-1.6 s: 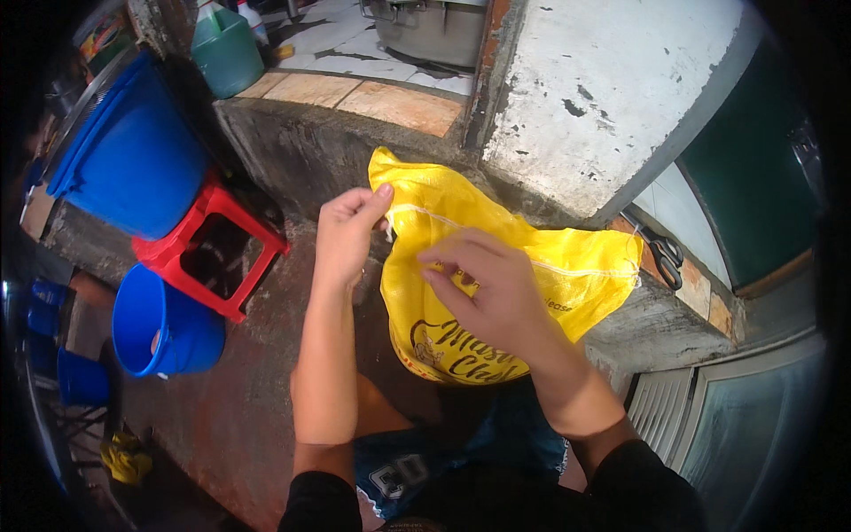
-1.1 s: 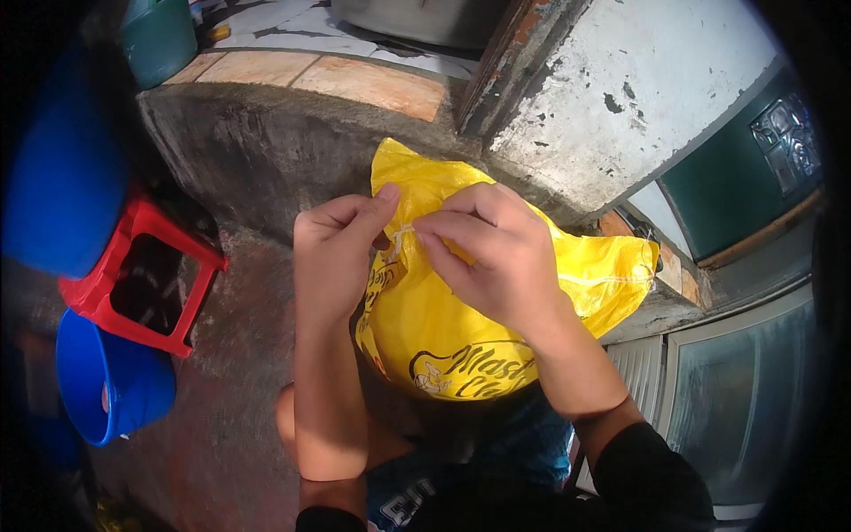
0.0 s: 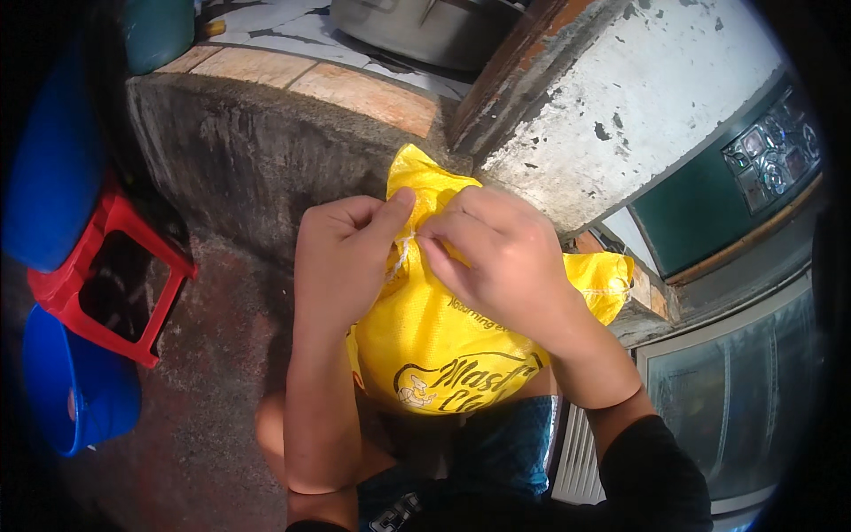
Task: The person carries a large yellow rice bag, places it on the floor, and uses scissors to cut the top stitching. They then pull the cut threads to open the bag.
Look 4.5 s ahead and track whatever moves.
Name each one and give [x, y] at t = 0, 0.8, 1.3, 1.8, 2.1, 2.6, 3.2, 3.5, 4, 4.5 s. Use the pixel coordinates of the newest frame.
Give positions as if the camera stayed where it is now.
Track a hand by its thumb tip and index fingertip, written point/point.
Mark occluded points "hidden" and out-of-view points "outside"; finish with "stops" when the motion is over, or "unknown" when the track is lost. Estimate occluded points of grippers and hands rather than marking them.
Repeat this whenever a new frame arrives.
yellow rice bag: [459, 306] [442, 289] [442, 295] [437, 294] [435, 297] [433, 289] [429, 300] stops
right hand: [436, 240]/[442, 234] [447, 236]/[452, 218] [436, 237]/[438, 226] [439, 230]/[437, 223] [434, 230]/[437, 221] [453, 225]/[448, 214] [431, 234]/[437, 220] [442, 219]/[456, 210] [435, 239]/[439, 229] [427, 232]/[436, 218]

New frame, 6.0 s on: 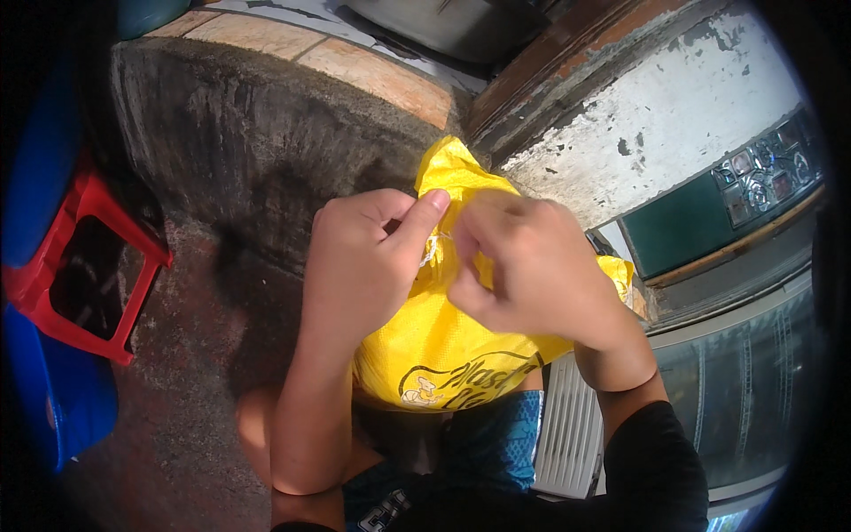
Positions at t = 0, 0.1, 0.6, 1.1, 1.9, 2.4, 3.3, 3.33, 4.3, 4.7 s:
yellow rice bag: [452, 313] [455, 302] [453, 313] [456, 309] [470, 299] [474, 295] [468, 293] stops
left hand: [435, 201]/[419, 241] [436, 199]/[418, 241] [432, 200]/[419, 237] [434, 199]/[428, 237] [433, 244]/[434, 234] [432, 233]/[428, 230] [422, 235]/[415, 220] [422, 234]/[414, 220] [426, 231]/[421, 217] [431, 233]/[429, 221]
right hand: [473, 262]/[477, 247] [485, 268]/[490, 249] [471, 280]/[482, 262] [463, 243]/[474, 229] [481, 237]/[481, 224] [467, 236]/[471, 223] [464, 235]/[466, 222] [463, 236]/[465, 223] [464, 227]/[472, 215] [462, 227]/[469, 212]

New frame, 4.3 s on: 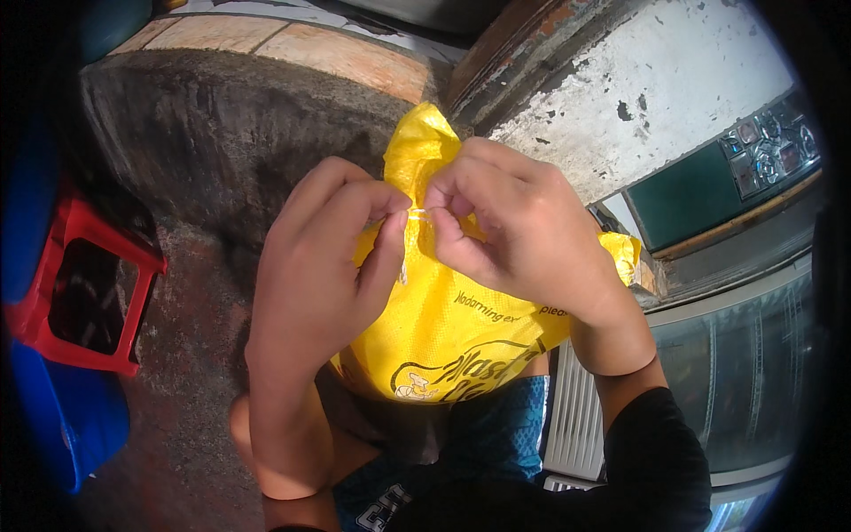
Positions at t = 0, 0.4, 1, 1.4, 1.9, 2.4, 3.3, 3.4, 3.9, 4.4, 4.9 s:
left hand: [397, 222]/[388, 207] [402, 223]/[397, 211] [403, 216]/[395, 208] [401, 218]/[391, 207] [381, 219]/[374, 205] [402, 230]/[394, 220] [392, 219]/[383, 208] [390, 220]/[382, 206] [378, 206]/[378, 191] [370, 193]/[366, 185] [388, 189]/[385, 195]

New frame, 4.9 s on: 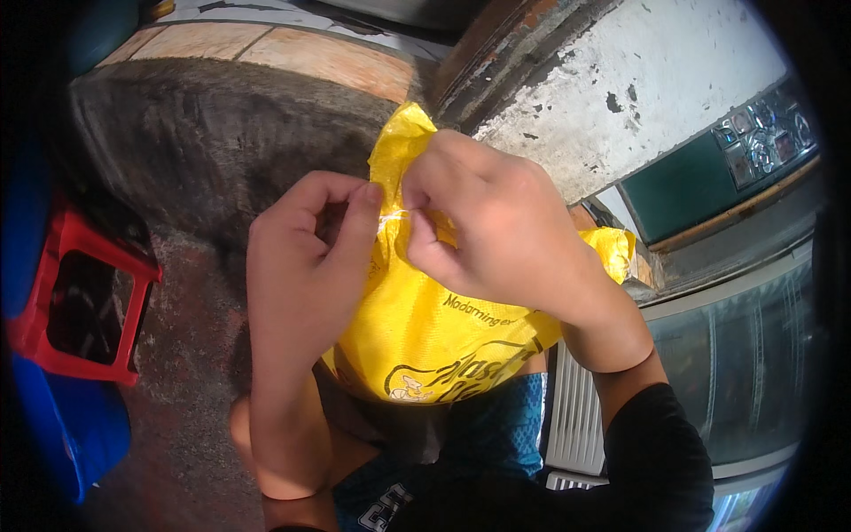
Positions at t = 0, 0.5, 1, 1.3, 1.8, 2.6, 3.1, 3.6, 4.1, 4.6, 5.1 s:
left hand: [372, 192]/[370, 197] [372, 193]/[373, 198] [374, 195]/[374, 199] [374, 195]/[373, 199] [374, 195]/[374, 200] [372, 199]/[370, 200] [374, 201]/[374, 201] [368, 198]/[368, 201] [373, 201]/[373, 201] [379, 198]/[377, 203] [388, 200]/[379, 220]
right hand: [423, 212]/[429, 199] [426, 226]/[425, 193] [456, 213]/[453, 199] [440, 216]/[442, 195] [457, 219]/[452, 207] [461, 265]/[464, 251] [442, 217]/[439, 203] [469, 271]/[475, 250] [433, 221]/[441, 207] [451, 221]/[458, 206] [452, 193]/[452, 178]

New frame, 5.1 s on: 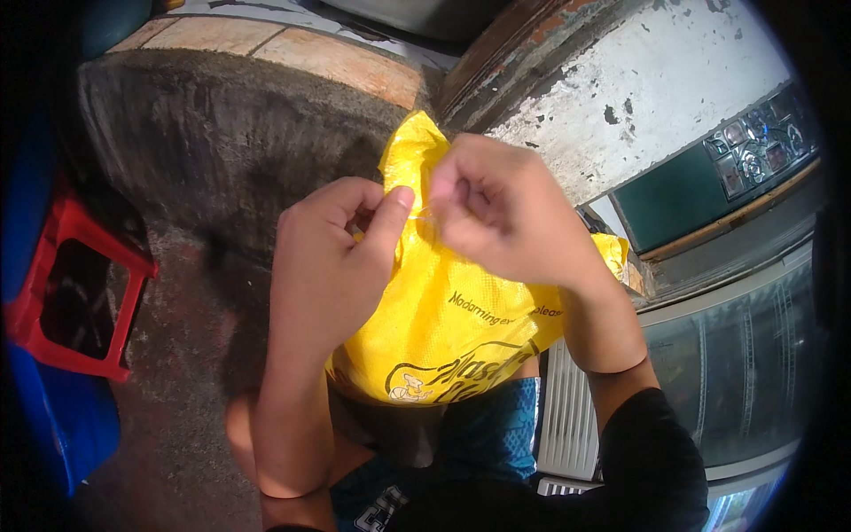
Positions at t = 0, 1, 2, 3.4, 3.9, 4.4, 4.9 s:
yellow rice bag: [449, 282] [498, 293] [496, 286] [496, 287] [498, 287] [495, 283] [491, 281]
black-handled scissors: hidden [591, 238] [648, 353] [480, 334] [458, 325] stops
left hand: [398, 199]/[388, 220] [354, 254]/[357, 230] [396, 218]/[388, 204] [380, 205]/[372, 202] [385, 214]/[376, 208] [384, 221]/[379, 213] [380, 223]/[376, 217]
right hand: [461, 194]/[461, 181] [592, 261]/[591, 237] [677, 392]/[608, 360] [531, 382]/[455, 358] [493, 375]/[435, 345] [500, 377]/[429, 333] [478, 380]/[436, 347]

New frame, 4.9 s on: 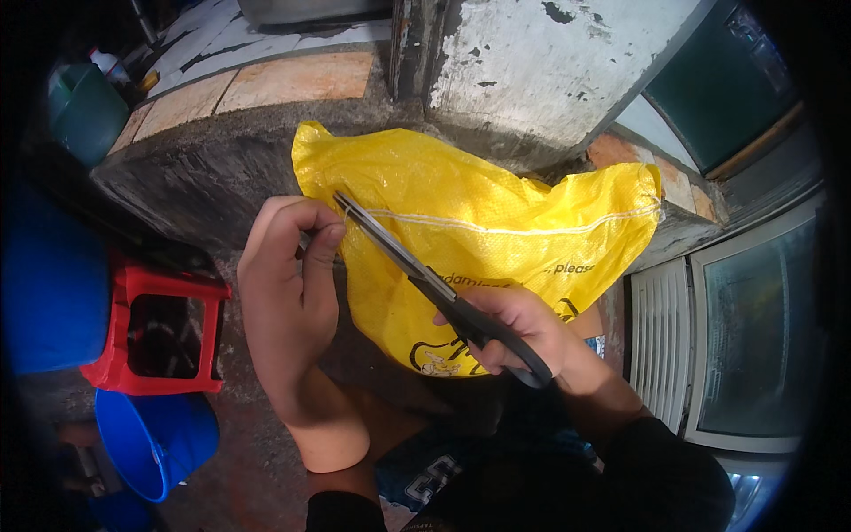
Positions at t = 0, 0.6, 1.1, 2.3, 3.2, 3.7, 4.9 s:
black-handled scissors: [447, 301] [441, 304] [426, 265] [538, 276] [464, 324] [464, 301] [516, 298]
left hand: [333, 227]/[325, 223] [328, 229]/[320, 225] [321, 230]/[314, 229] [338, 227]/[329, 223] [331, 211]/[322, 211] [322, 187]/[327, 188] [301, 234]/[291, 232]
right hand: [472, 360]/[439, 326] [456, 372]/[434, 315] [461, 363]/[409, 284] [597, 364]/[508, 300] [506, 377]/[454, 354] [531, 356]/[445, 327] [587, 368]/[492, 331]

